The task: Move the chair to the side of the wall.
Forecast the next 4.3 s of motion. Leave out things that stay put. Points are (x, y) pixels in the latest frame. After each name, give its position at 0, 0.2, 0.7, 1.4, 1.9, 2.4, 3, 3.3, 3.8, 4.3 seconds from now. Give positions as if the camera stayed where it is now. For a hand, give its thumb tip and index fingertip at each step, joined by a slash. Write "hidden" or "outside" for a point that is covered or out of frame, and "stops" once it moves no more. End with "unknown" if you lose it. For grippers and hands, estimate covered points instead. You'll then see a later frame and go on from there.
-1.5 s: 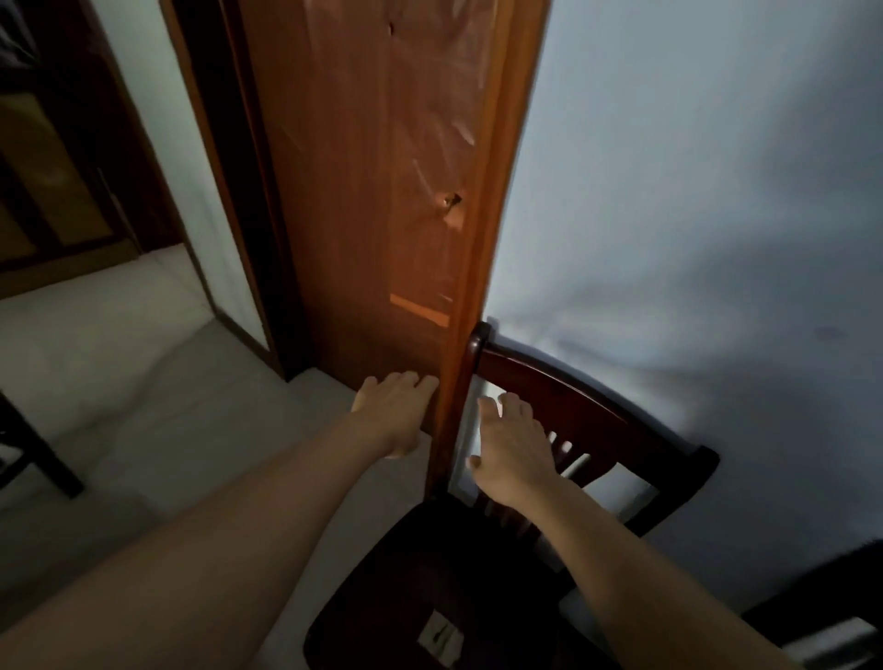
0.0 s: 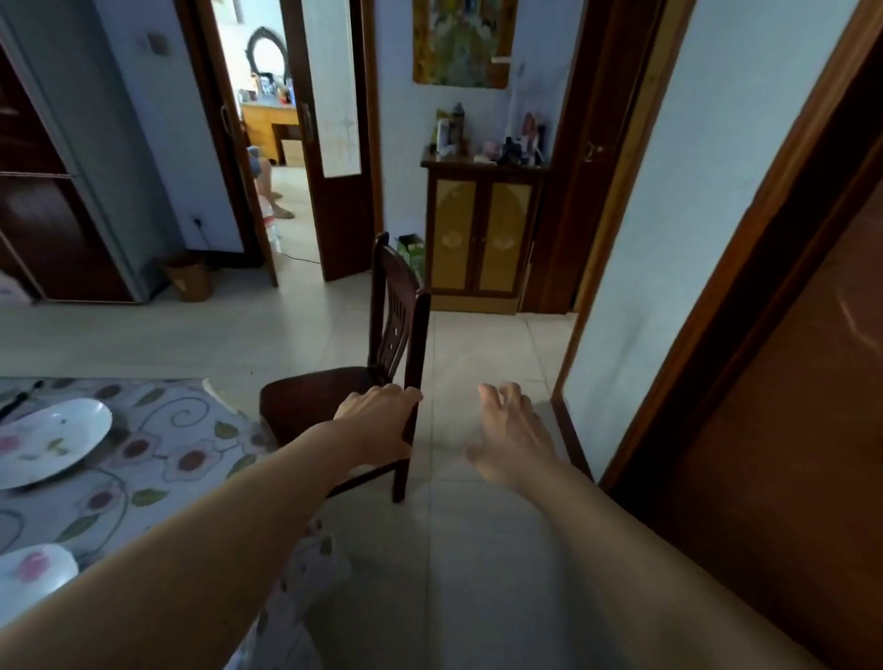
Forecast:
dark wooden chair: (375, 373) (375, 373) (375, 373) (375, 373) (379, 408) (396, 393) (482, 370) (520, 371) (566, 382) (576, 389)
left hand: (408, 444)/(419, 395) (398, 396)/(407, 351) (365, 291)/(368, 263) (390, 268)/(405, 247) (398, 265)/(403, 266) (401, 252)/(408, 255) (492, 235)/(499, 238) (547, 237)/(554, 240) (603, 248)/(611, 249) (625, 255)/(637, 257)
right hand: (471, 445)/(479, 390) (444, 387)/(456, 345) (395, 290)/(407, 264) (399, 281)/(410, 264) (399, 277)/(406, 272) (402, 265)/(411, 260) (496, 249)/(503, 243) (552, 247)/(560, 243) (609, 259)/(621, 256) (632, 270)/(645, 267)

